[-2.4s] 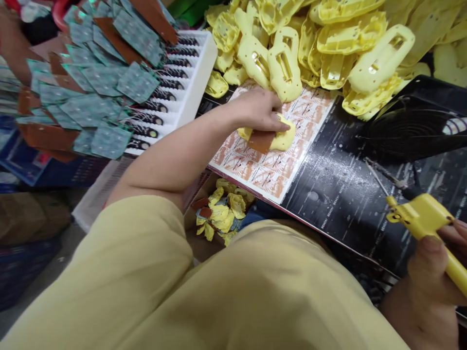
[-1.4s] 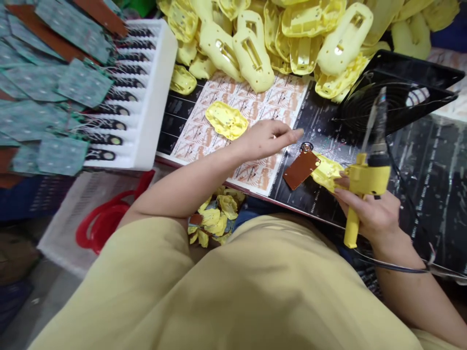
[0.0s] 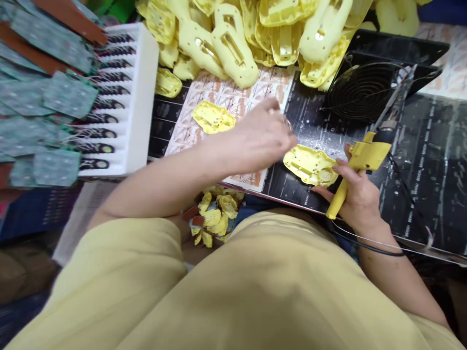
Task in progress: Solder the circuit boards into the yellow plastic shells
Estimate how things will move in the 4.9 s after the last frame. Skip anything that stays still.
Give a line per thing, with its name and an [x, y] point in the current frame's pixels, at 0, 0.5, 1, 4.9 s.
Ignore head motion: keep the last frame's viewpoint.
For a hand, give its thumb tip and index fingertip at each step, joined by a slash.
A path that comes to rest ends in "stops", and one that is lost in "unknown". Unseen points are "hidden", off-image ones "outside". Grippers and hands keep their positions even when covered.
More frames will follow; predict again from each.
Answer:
left hand: [275, 138]/[277, 153] [305, 164]/[311, 170] [312, 166]/[314, 170] [303, 160]/[303, 165]
right hand: [311, 188]/[326, 168] [324, 174]/[329, 170] [319, 172]/[329, 167] unknown

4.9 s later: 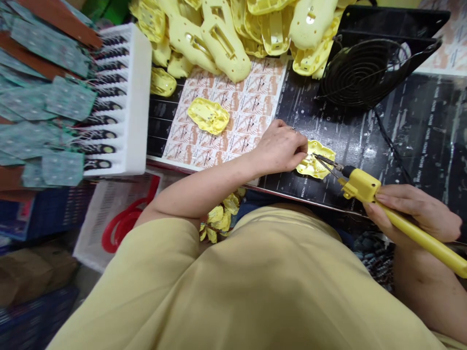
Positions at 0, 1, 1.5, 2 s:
yellow plastic shell: [312, 159] [312, 161] [302, 167] [291, 173]
yellow plastic shell: [209, 115] [209, 115] [256, 114] [308, 140]
left hand: [300, 152]/[301, 157] [306, 148]/[309, 143] [255, 114]/[254, 103] [246, 115]/[254, 119]

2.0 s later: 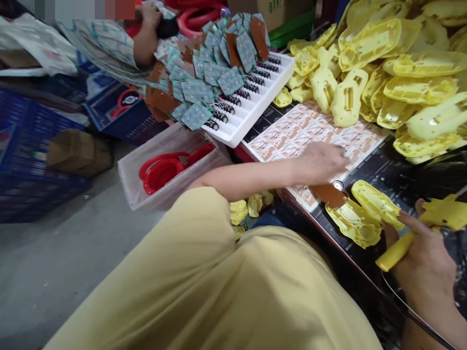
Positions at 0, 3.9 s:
yellow soldering gun: [434, 218] [431, 289]
left hand: [338, 156]/[335, 160] [363, 203]/[359, 204]
right hand: [381, 223]/[389, 217] [410, 283]/[423, 291]

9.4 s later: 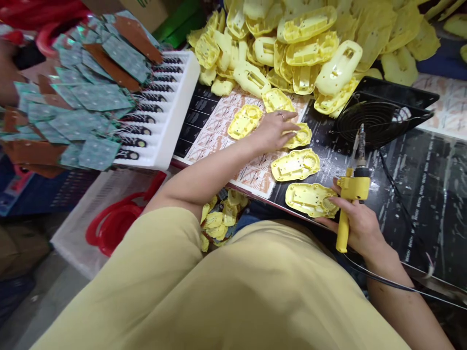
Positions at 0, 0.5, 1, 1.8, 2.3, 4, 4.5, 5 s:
yellow soldering gun: [350, 193] [343, 189] [363, 187] [365, 187] hidden hidden [368, 232] [365, 228]
yellow plastic shell: [295, 164] [316, 170] [310, 167] stops
yellow plastic shell: [296, 135] [307, 138] stops
green circuit board with wires: hidden hidden hidden [119, 44] [178, 91] [265, 166] stops
left hand: [295, 135]/[302, 131] [315, 173]/[326, 156] [117, 50]/[155, 45] [184, 82]/[164, 73] [164, 65]/[165, 91] [298, 185]/[299, 188] stops
right hand: [321, 213]/[326, 201] [315, 212]/[321, 195] [329, 198]/[335, 185] [331, 195]/[340, 188] unknown

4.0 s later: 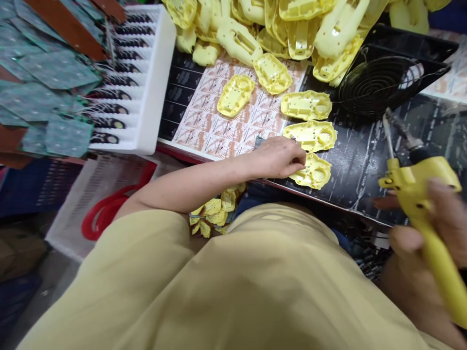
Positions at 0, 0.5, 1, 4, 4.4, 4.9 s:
yellow soldering gun: hidden [369, 203] [365, 200] [363, 120] [374, 136] [419, 144]
green circuit board with wires: [260, 144] [260, 146] [261, 146] [267, 156] stops
green circuit board with wires: hidden hidden hidden [177, 52] [314, 165] [296, 140]
left hand: [297, 163]/[297, 167] [297, 162]/[296, 167] [297, 162]/[296, 167] [174, 55]/[179, 79] [323, 156]/[313, 146] [350, 96]/[328, 114]

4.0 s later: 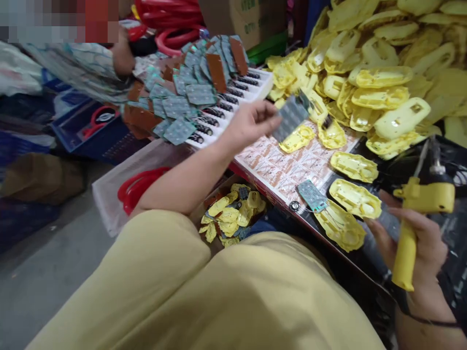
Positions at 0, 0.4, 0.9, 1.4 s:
yellow soldering gun: [416, 202] [427, 221] outside [454, 263]
green circuit board with wires: [290, 117] [357, 222] [347, 195] [310, 196]
left hand: [295, 123]/[276, 126] [371, 218]/[358, 204] [410, 182]/[381, 185] [344, 191]/[346, 195]
right hand: [361, 217]/[381, 214] [371, 212]/[398, 221] [401, 238]/[410, 243] [437, 267]/outside

